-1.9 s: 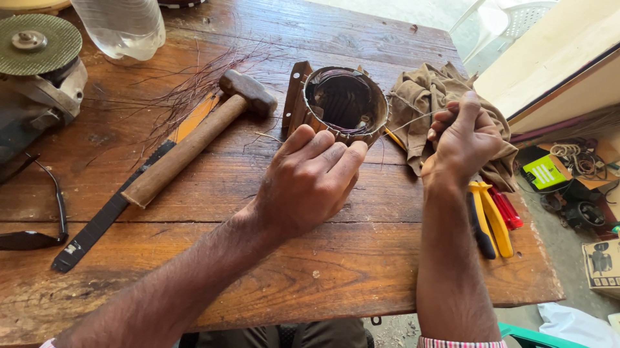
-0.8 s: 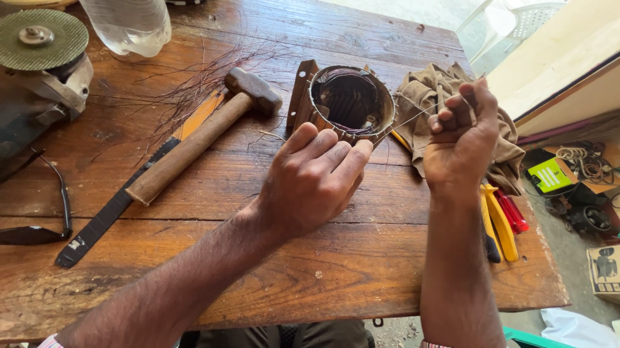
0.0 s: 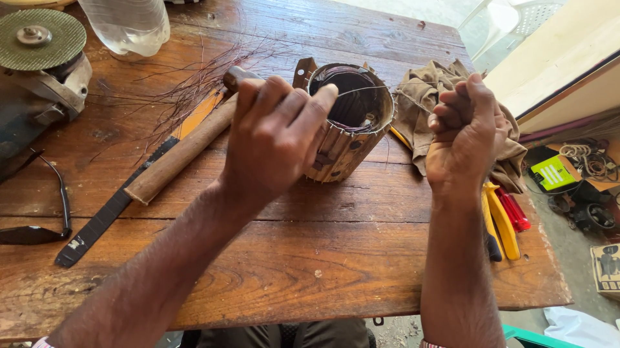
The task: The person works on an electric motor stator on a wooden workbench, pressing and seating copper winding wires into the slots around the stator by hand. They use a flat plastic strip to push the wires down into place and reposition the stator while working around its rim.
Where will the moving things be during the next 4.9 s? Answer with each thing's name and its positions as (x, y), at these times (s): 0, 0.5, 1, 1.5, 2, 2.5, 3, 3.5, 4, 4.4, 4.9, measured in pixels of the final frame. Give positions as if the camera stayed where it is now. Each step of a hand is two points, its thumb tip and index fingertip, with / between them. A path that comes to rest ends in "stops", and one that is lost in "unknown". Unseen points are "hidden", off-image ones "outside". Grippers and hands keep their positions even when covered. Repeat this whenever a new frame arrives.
thin white lacing thread: (373, 88) (372, 91) (393, 97) (394, 96) (393, 98) (393, 98) (397, 100) (401, 98) hidden hidden hidden
left hand: (333, 111)/(327, 94) (321, 106)/(322, 87) (280, 58)/(271, 56) (265, 59)/(260, 54) (271, 63)/(266, 53) (217, 24)/(217, 24) (163, 71)/(141, 75) (323, 108)/(326, 83) (337, 135)/(337, 124) (347, 142)/(345, 119) (348, 142)/(347, 127)
right hand: (477, 80)/(468, 89) (508, 88)/(498, 99) (485, 85)/(474, 90) (473, 84)/(464, 83) (486, 89)/(477, 84) (489, 87)/(466, 87) (474, 88)/(450, 90) (419, 96)/(413, 89) (363, 114)/(374, 125) (364, 115)/(370, 123) (366, 118)/(370, 95)

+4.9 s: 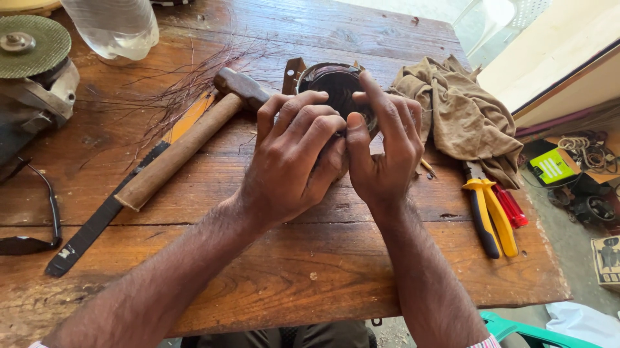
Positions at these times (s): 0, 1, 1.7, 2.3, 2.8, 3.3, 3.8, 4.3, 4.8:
right hand: (358, 116)/(362, 94) (352, 125)/(348, 126) (355, 109)/(359, 117) (351, 113)/(358, 124) (357, 114)/(360, 120) (365, 126)/(352, 126) (361, 125)/(353, 127) (364, 128)/(354, 128) (364, 127)/(358, 128)

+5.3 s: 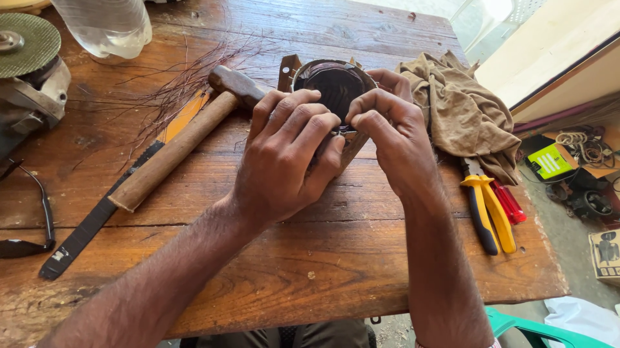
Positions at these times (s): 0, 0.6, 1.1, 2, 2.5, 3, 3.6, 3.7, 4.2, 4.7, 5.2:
right hand: (359, 120)/(352, 122) (347, 107)/(362, 119) (350, 107)/(362, 121) (350, 107)/(357, 114) (347, 110)/(353, 118) (339, 113)/(349, 118) (348, 111)/(350, 112) (347, 111)/(350, 114) (340, 115)/(351, 122) (338, 112)/(352, 124) (344, 113)/(352, 120)

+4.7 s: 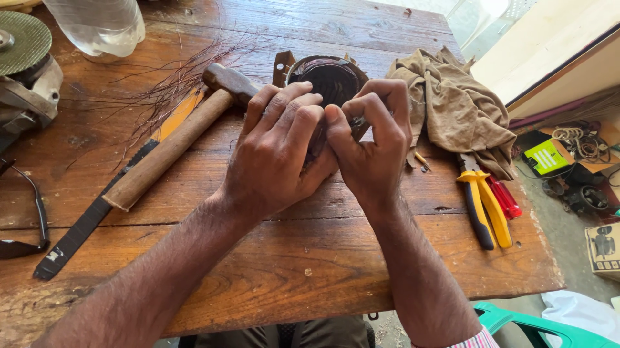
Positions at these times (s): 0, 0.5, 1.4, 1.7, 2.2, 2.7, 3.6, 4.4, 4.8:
thin white lacing thread: hidden hidden hidden hidden hidden (340, 99) (331, 91) (338, 81) (345, 75)
left hand: (341, 143)/(320, 111) (334, 141)/(324, 110) (337, 141)/(324, 109) (339, 141)/(325, 113) (335, 140)/(325, 104) (341, 141)/(327, 96) (333, 139)/(318, 96) (338, 137)/(324, 84) (338, 137)/(328, 79)
right hand: (333, 109)/(347, 121) (339, 110)/(347, 117) (344, 108)/(351, 116) (340, 109)/(350, 118) (341, 108)/(347, 112) (344, 109)/(338, 104) (341, 111)/(335, 93) (342, 114)/(344, 79) (347, 111)/(352, 76)

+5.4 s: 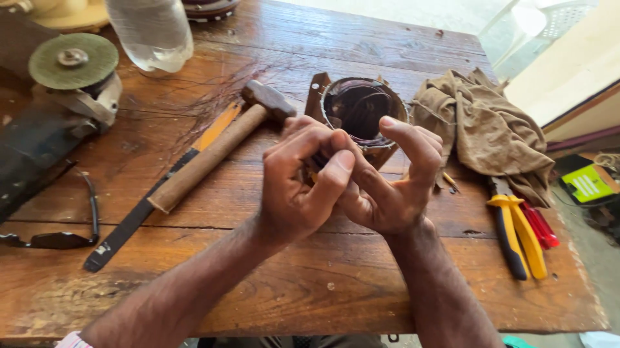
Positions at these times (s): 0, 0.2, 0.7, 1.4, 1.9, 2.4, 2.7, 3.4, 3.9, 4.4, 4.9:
left hand: (343, 154)/(343, 155) (339, 159)/(344, 157) (348, 163)/(354, 158) (356, 161)/(358, 154) (357, 160)/(361, 151) (353, 160)/(359, 152) (349, 159)/(355, 156) (346, 160)/(353, 153) (348, 147)/(360, 170) (352, 161)/(362, 186) (338, 120)/(334, 104)
right hand: (342, 163)/(344, 138) (340, 163)/(342, 139) (346, 162)/(355, 147) (345, 158)/(351, 143) (339, 155)/(348, 144) (338, 153)/(347, 149) (338, 160)/(347, 149) (333, 168)/(347, 151) (345, 185)/(359, 159) (351, 195)/(367, 169) (408, 122)/(417, 97)

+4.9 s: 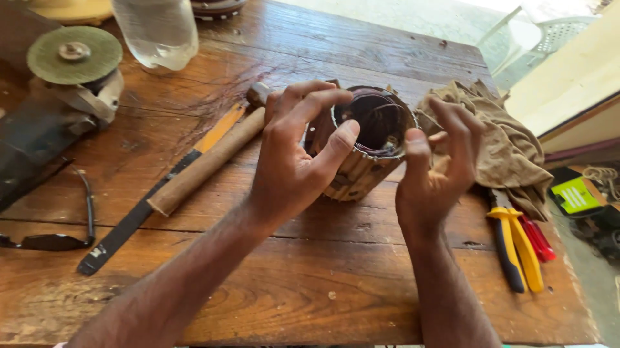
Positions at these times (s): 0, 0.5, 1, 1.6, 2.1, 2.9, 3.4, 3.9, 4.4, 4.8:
thin white lacing thread: (386, 106) (377, 133) (405, 139) (441, 186) (420, 173) (457, 130) (441, 126) (380, 150) (387, 154) (397, 148)
left hand: (350, 129)/(346, 113) (366, 147)/(363, 142) (373, 163)/(370, 145) (411, 253)/(434, 239) (414, 202)/(404, 187) (413, 244)/(419, 228) (385, 176)/(379, 166) (362, 145)/(359, 137) (387, 175)/(380, 160) (385, 169)/(381, 157)
right hand: (419, 134)/(429, 108) (387, 127)/(401, 117) (412, 126)/(433, 110) (459, 125)/(449, 106) (441, 136)/(446, 116) (505, 137)/(493, 129) (482, 132)/(499, 115) (393, 149)/(399, 140) (386, 148)/(401, 133) (389, 137)/(404, 132)

